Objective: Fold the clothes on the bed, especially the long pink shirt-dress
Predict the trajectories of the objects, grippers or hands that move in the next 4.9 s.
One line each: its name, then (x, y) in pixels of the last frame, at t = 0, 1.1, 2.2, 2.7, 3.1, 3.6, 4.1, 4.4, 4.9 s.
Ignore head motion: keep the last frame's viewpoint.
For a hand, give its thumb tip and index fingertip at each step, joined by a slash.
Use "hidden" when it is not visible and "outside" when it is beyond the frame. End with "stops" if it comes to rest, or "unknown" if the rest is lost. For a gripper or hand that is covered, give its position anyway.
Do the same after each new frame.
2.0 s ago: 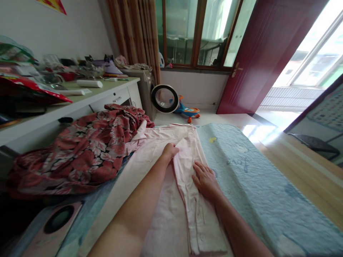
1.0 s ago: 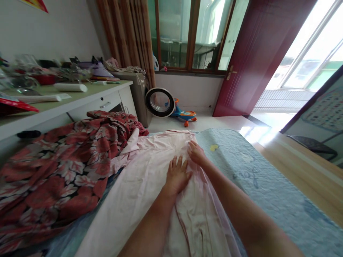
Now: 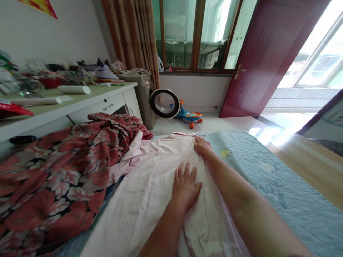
long pale pink shirt-dress: (163, 191) (164, 199) (172, 212) (167, 220) (166, 214) (167, 217) (170, 221) (181, 230) (178, 247)
right hand: (196, 144)/(194, 139) (193, 148)/(193, 141) (198, 185)/(196, 174) (192, 203)/(189, 190) (193, 203)/(190, 190) (194, 204)/(190, 190) (195, 203)/(191, 189) (199, 200)/(200, 179) (195, 203)/(193, 193)

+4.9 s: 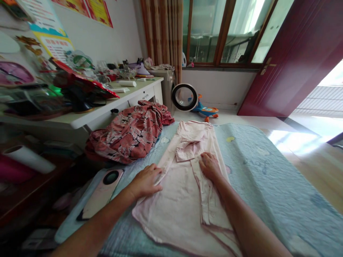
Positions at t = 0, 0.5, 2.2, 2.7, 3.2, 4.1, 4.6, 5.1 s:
long pale pink shirt-dress: (189, 175) (188, 176) (199, 176) (199, 175) (198, 172) (200, 173) (200, 177) (201, 180)
left hand: (160, 189)/(162, 174) (157, 179)/(158, 179) (179, 166)/(180, 159) (185, 152)/(182, 144) (183, 148)/(183, 142) (190, 203)/(183, 195) (186, 195)/(183, 199) (189, 196)/(191, 197)
right hand: (201, 161)/(200, 157) (190, 159)/(185, 154) (241, 156)/(240, 151) (247, 146)/(242, 146) (249, 150)/(247, 151) (251, 159)/(258, 158) unknown

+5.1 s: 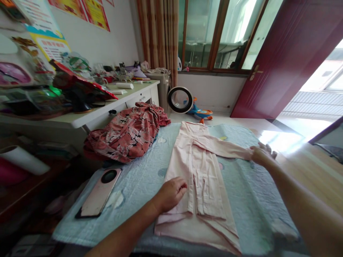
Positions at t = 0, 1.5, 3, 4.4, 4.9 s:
left hand: (185, 190)/(187, 191) (184, 188)/(186, 186) (165, 220)/(169, 201) (152, 228)/(158, 227) (158, 237)/(154, 232)

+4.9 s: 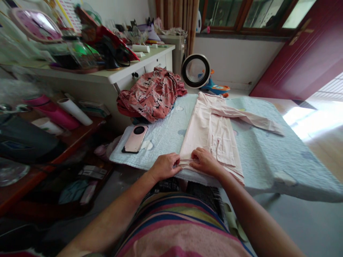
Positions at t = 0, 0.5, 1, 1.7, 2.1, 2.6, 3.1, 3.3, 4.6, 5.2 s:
long pale pink shirt-dress: (213, 132) (212, 132) (213, 133) (214, 133) (212, 131) (207, 134) (205, 130) (206, 129) (207, 122) (204, 124)
left hand: (181, 168)/(178, 166) (179, 162)/(179, 163) (179, 162)/(177, 165) (179, 162)/(182, 164) (197, 125)/(199, 119) (199, 124)/(199, 120) (201, 114)/(201, 110) (201, 114)/(200, 109) unknown
right hand: (192, 164)/(193, 159) (191, 163)/(193, 159) (192, 163)/(193, 160) (193, 164)/(193, 160) (196, 166)/(193, 159) (204, 121)/(204, 115) (204, 122)/(204, 118) (210, 109)/(208, 109) (208, 112)/(206, 110) (210, 110)/(208, 110)

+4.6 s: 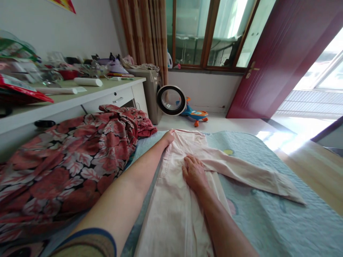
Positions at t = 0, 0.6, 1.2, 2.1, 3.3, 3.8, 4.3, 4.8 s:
long pale pink shirt-dress: (185, 186) (183, 185) (184, 187) (186, 191) (191, 190) (192, 192) stops
right hand: (184, 166)/(182, 160) (187, 163)/(184, 162) (194, 164)/(191, 163) (202, 160)/(199, 153) (214, 159)/(216, 157) (253, 167)/(250, 168) (267, 172)/(265, 168) unknown

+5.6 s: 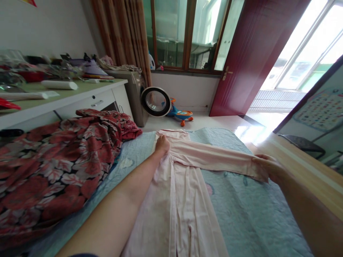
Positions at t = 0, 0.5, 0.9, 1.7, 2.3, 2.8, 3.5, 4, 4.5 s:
long pale pink shirt-dress: (177, 184) (178, 185) (177, 191) (173, 235) (175, 230) (176, 222) (177, 205) (175, 204) (175, 200)
left hand: (169, 141)/(167, 137) (172, 144)/(169, 138) (182, 167)/(178, 156) (172, 220)/(176, 199) outside/(147, 213) outside/(152, 244) outside/(178, 233) outside/(176, 232) (162, 210)/(166, 202)
right hand: (250, 159)/(252, 158) (254, 158)/(257, 154) (259, 152)/(260, 147) outside (191, 226)/(189, 223) (193, 182)/(188, 175) (182, 162)/(183, 157) (177, 161)/(177, 152) (163, 171)/(164, 161)

